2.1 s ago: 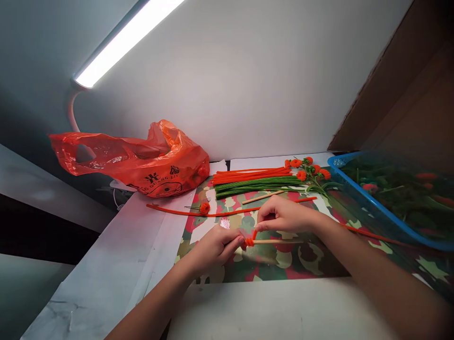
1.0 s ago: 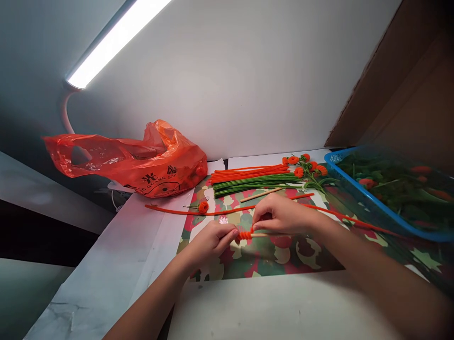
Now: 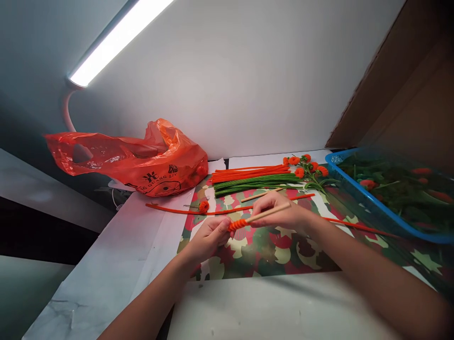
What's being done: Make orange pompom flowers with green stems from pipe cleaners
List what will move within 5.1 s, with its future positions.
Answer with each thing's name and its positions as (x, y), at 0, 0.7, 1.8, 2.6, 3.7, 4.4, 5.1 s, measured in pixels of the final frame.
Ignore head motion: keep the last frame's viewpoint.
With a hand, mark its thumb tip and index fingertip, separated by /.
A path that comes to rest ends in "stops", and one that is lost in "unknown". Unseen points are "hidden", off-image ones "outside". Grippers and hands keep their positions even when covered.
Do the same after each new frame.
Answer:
wooden winding stick: (257, 217) (249, 217) (255, 223) (262, 229) (260, 221) (245, 202) (267, 236)
orange pipe cleaner: (240, 224) (241, 220) (248, 224) (248, 233) (247, 225) (237, 206) (254, 236)
left hand: (230, 218)/(226, 238) (233, 217)/(233, 234) (240, 223)/(239, 240) (237, 227)/(231, 248) (233, 221)/(230, 240) (227, 209)/(229, 223) (240, 230)/(234, 249)
right hand: (249, 227)/(252, 228) (249, 211)/(254, 220) (259, 213)/(262, 219) (257, 227)/(261, 225) (261, 227)/(263, 228) (251, 204)/(249, 208) (267, 230)/(267, 232)

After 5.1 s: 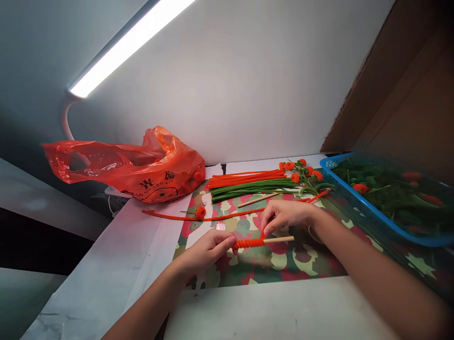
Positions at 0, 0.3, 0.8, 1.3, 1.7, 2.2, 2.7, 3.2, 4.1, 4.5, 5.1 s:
wooden winding stick: (262, 242) (247, 219) (240, 203) (256, 233) (253, 230) (248, 225) (249, 227) (245, 234) (234, 226) (237, 224) (231, 217)
orange pipe cleaner: (250, 243) (240, 222) (233, 210) (246, 236) (245, 232) (241, 227) (242, 229) (244, 234) (234, 226) (235, 224) (230, 217)
left hand: (236, 236)/(230, 256) (230, 224)/(228, 240) (222, 216)/(222, 233) (233, 233)/(226, 253) (231, 228)/(224, 247) (228, 224)/(223, 242) (229, 225)/(224, 243) (238, 237)/(240, 244) (235, 228)/(235, 242) (233, 225)/(235, 240) (228, 224)/(231, 234)
right hand: (262, 236)/(263, 238) (253, 214)/(252, 218) (248, 202)/(246, 202) (264, 233)/(261, 232) (261, 223)/(255, 227) (255, 225)/(251, 223) (253, 230)/(253, 229) (253, 234)/(252, 237) (243, 222)/(239, 231) (247, 226)/(240, 234) (246, 219)/(238, 222)

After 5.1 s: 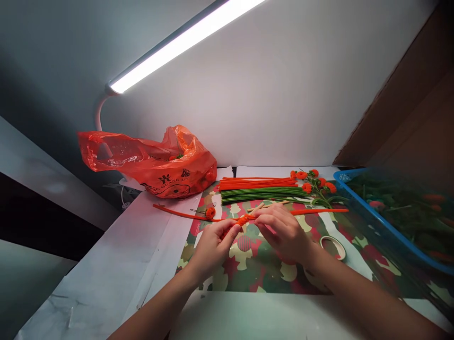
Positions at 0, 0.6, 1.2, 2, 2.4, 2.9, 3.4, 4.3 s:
wooden winding stick: (243, 220) (255, 236) (248, 227) (248, 221) (257, 242) (249, 223) (252, 232) (253, 234)
orange pipe cleaner: (243, 220) (251, 237) (248, 227) (247, 222) (255, 242) (249, 222) (251, 233) (253, 234)
left hand: (241, 226)/(242, 237) (244, 241)/(243, 252) (242, 231)/(239, 245) (242, 228)/(242, 239) (247, 246)/(247, 256) (241, 230)/(238, 240) (242, 237)/(241, 251) (244, 239)/(240, 253)
right hand: (260, 224)/(252, 226) (259, 234)/(263, 238) (258, 221)/(262, 230) (257, 222)/(257, 228) (266, 237)/(267, 239) (261, 222)/(267, 231) (262, 231)/(265, 236) (264, 222)/(271, 228)

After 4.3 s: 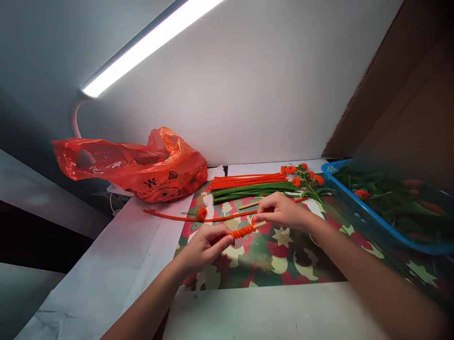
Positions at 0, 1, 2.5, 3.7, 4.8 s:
wooden winding stick: (243, 231) (240, 228) (238, 220) (232, 229) (235, 224)
orange pipe cleaner: (243, 231) (239, 228) (238, 220) (232, 233) (232, 228)
left hand: (233, 237)/(230, 251) (229, 234)/(224, 247) (231, 227)/(234, 238) (231, 229)/(224, 239) (229, 222)/(224, 235)
right hand: (253, 219)/(261, 224) (256, 214)/(262, 222) (244, 218)/(246, 218) (241, 234)/(243, 239) (241, 235)/(250, 246)

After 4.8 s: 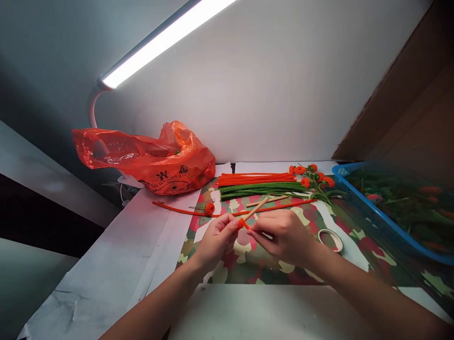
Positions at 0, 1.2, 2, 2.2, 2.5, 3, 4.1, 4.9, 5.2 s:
wooden winding stick: (244, 220) (244, 220) (245, 225) (242, 219) (246, 221) (259, 245) (253, 239) (250, 236) (247, 229)
orange pipe cleaner: (242, 224) (241, 224) (245, 225) (242, 220) (243, 224) (256, 246) (252, 239) (251, 236) (248, 230)
left hand: (239, 218)/(233, 231) (238, 220)/(232, 232) (244, 222)/(237, 234) (239, 217)/(232, 228) (240, 220)/(232, 232) (253, 241)/(244, 252) (249, 234)/(238, 245) (247, 233)/(238, 244) (246, 228)/(237, 240)
right hand: (251, 232)/(259, 243) (252, 228)/(254, 231) (252, 226)/(253, 230) (252, 223)/(250, 227) (255, 223)/(255, 224) (262, 238)/(264, 238) (264, 241)/(264, 242) (265, 226)/(263, 232) (262, 220)/(261, 229)

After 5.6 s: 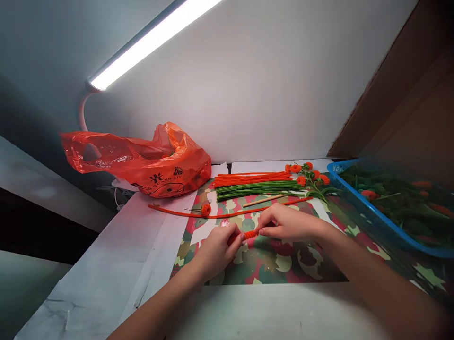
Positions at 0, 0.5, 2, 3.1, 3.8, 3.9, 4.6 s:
wooden winding stick: (247, 235) (251, 245) (232, 219) (221, 215) (223, 216) stops
orange pipe cleaner: (249, 234) (256, 244) (231, 218) (217, 211) (220, 213) stops
left hand: (243, 235)/(238, 246) (247, 245)/(242, 253) (202, 201)/(215, 197) (215, 204)/(216, 201) (219, 206)/(222, 204) (213, 203)/(217, 198) (201, 197)/(205, 195)
right hand: (262, 233)/(262, 242) (264, 238)/(267, 241) (251, 235)/(250, 222) (239, 230)/(239, 238) (240, 233)/(240, 238) (241, 232)/(241, 237) (242, 229)/(241, 240)

